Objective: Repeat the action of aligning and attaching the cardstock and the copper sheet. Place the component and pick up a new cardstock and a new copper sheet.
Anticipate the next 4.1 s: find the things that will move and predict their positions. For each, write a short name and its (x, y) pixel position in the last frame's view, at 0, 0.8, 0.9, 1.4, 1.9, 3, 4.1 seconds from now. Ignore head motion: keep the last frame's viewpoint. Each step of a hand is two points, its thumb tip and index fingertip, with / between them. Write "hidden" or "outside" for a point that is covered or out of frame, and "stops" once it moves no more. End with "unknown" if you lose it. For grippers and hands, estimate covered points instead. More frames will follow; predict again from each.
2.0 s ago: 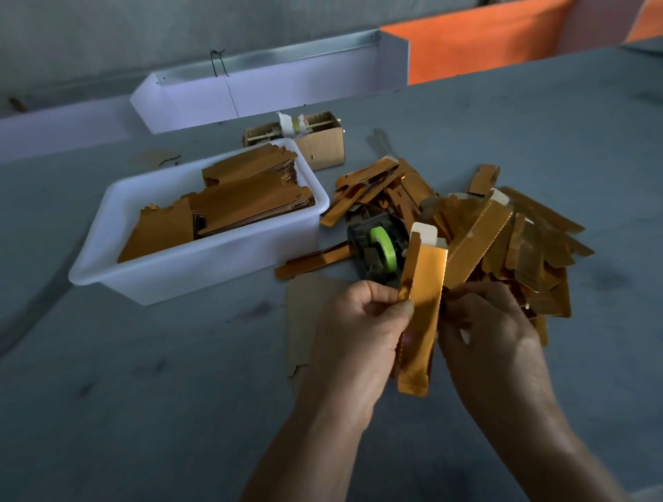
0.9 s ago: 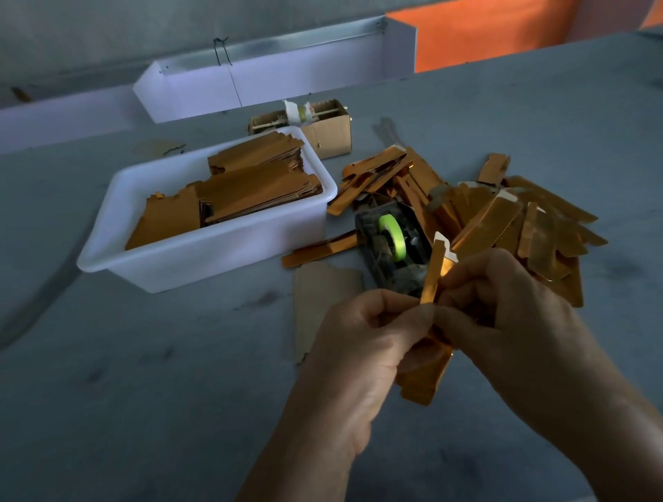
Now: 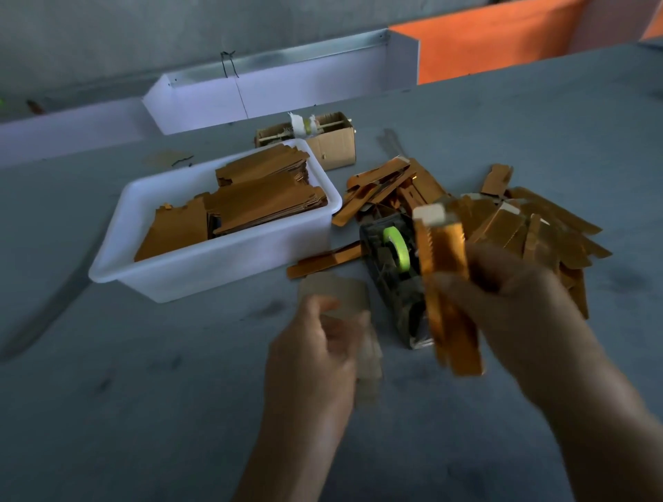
copper foil cardstock box blank: (449, 290) (505, 259) (505, 259) (505, 259) (505, 259) (505, 259) hidden
copper foil cardstock box blank: (340, 319) (332, 307) (350, 307) (384, 317) (378, 313) (407, 351) (408, 312)
left hand: (366, 303)/(343, 293) (333, 319)/(339, 308) (352, 321)/(365, 306) (390, 310)/(387, 303) (399, 306)/(402, 341) (388, 398)/(392, 362) (391, 300)/(406, 309)
right hand: (432, 277)/(433, 272) (405, 301)/(401, 278) (398, 303)/(406, 272) (411, 322)/(408, 318) (391, 320)/(396, 328) (388, 331)/(388, 339) (418, 286)/(419, 293)

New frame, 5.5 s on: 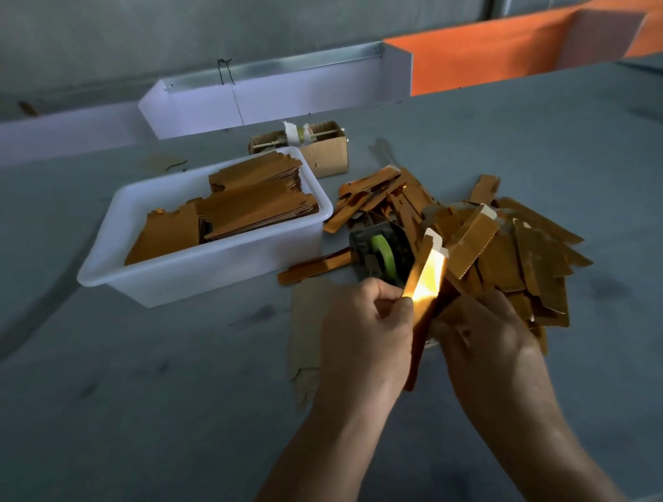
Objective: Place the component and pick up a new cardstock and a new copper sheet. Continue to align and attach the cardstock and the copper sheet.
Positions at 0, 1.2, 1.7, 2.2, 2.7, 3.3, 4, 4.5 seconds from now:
copper foil cardstock box blank: (423, 305) (418, 335) (415, 322) (460, 252) hidden hidden hidden hidden
copper foil cardstock box blank: (314, 325) (314, 325) (314, 325) (314, 325) (327, 329) (347, 331) (338, 338) (371, 388)
left hand: (411, 289)/(415, 293) (409, 318)/(422, 331) (401, 319)/(413, 325) (322, 306)/(309, 309) (319, 319)/(301, 319) (366, 330)/(362, 306) (383, 332)/(382, 330) (391, 356)/(412, 351)
right hand: (437, 323)/(433, 328) (407, 323)/(425, 303) (401, 336)/(438, 306) (464, 241)/(463, 249) (468, 272)/(466, 252) (399, 345)/(389, 305) (354, 358)/(370, 346) (386, 353)/(375, 338)

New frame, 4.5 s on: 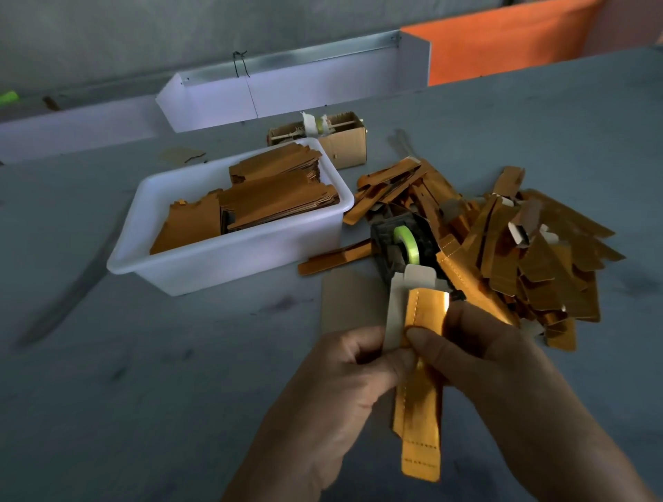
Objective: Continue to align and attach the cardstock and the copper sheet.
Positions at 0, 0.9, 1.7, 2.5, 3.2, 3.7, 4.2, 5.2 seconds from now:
copper foil cardstock box blank: (420, 371) (433, 356) (416, 324) (412, 313) (447, 300) (449, 316) (459, 326) (455, 317)
left hand: (420, 346)/(441, 341) (428, 430)/(427, 395) (398, 318)/(409, 324) (395, 310)/(410, 310) (438, 284)/(445, 286) (444, 312)/(450, 311) (453, 321)/(463, 315) (433, 311)/(449, 313)
right hand: (418, 341)/(403, 328) (405, 338)/(411, 352) (438, 282)/(440, 290) (445, 293)/(449, 303) (443, 305)/(453, 312) (485, 323)/(448, 303) (448, 317)/(470, 262) (441, 329)/(448, 316)

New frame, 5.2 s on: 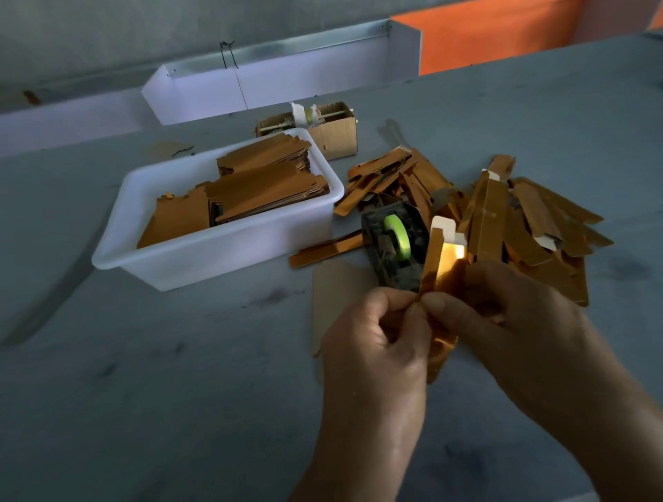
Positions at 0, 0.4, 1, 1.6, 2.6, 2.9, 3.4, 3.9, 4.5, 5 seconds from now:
copper foil cardstock box blank: (440, 300) (432, 347) (518, 205) stops
copper foil cardstock box blank: (340, 302) (340, 302) (346, 307) (317, 283) (379, 300) (380, 296) (413, 345) (412, 327) (410, 356) (385, 295)
left hand: (423, 298)/(438, 300) (413, 327)/(405, 317) (344, 312)/(313, 316) (304, 287)/(311, 294) (390, 295)/(387, 290) (393, 283)/(403, 318) (421, 336)/(413, 324) (386, 365)/(381, 331) (388, 347)/(394, 358) (370, 294)/(382, 306)
right hand: (429, 314)/(437, 303) (418, 331)/(413, 328) (481, 247)/(480, 227) (422, 278)/(416, 257) (400, 308)/(411, 304) (397, 299)/(393, 308) (413, 315)/(395, 302) (397, 306)/(393, 316) (381, 317)/(384, 320) (423, 271)/(425, 280)

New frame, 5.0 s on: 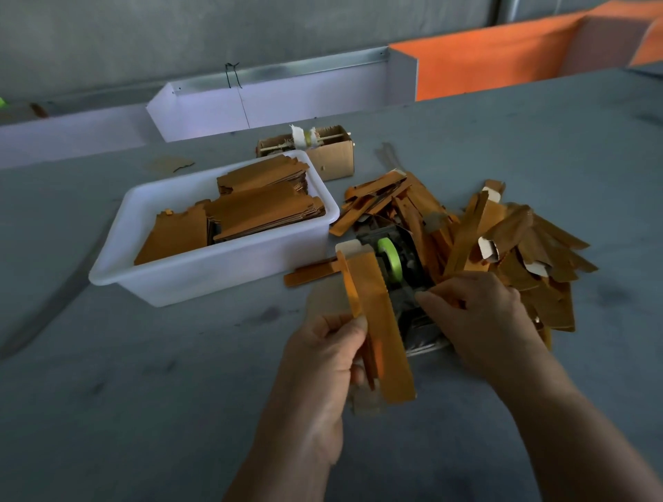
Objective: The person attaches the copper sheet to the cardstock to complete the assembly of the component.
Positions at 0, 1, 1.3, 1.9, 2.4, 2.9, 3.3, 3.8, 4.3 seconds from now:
copper foil cardstock box blank: (374, 321) (411, 309) (422, 306) (425, 314) (445, 312) (427, 344) (434, 354) (431, 351) (424, 329)
left hand: (362, 317)/(372, 329) (396, 304)/(401, 316) (405, 297)/(409, 303) (408, 315)/(407, 323) (420, 318)/(423, 322) (416, 330)/(418, 333) (428, 348)/(438, 352) (423, 336)/(434, 357) (412, 333)/(418, 348)
right hand: (413, 294)/(415, 303) (428, 314)/(434, 324) (435, 320)/(439, 328) (429, 323)/(430, 327) (463, 316)/(462, 320) (436, 347)/(433, 354) (428, 349)/(437, 365) (422, 353)/(434, 364) (409, 352)/(463, 353)

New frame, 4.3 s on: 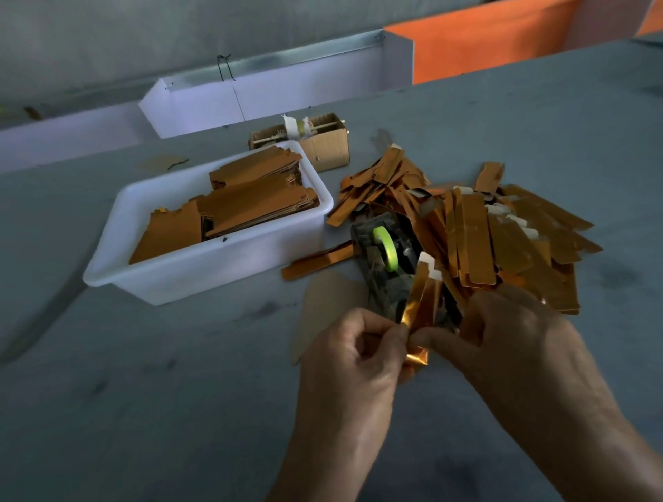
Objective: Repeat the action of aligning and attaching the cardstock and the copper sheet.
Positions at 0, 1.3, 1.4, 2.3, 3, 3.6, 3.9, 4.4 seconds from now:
copper foil cardstock box blank: (417, 319) (413, 344) (448, 284) (471, 202) stops
copper foil cardstock box blank: (327, 311) (327, 311) (327, 311) (306, 302) (359, 335) (363, 357) (390, 379) (383, 361)
left hand: (408, 323)/(414, 338) (397, 368)/(395, 364) (342, 327)/(342, 329) (287, 296)/(294, 306) (377, 327)/(368, 318) (382, 336)/(391, 354) (394, 350)/(385, 345) (365, 389)/(365, 349)
right hand: (403, 343)/(459, 342) (425, 364)/(394, 335) (452, 284)/(430, 264) (445, 301)/(426, 294) (387, 334)/(393, 340) (382, 346)/(376, 343) (394, 347)/(371, 338) (373, 336)/(360, 339)

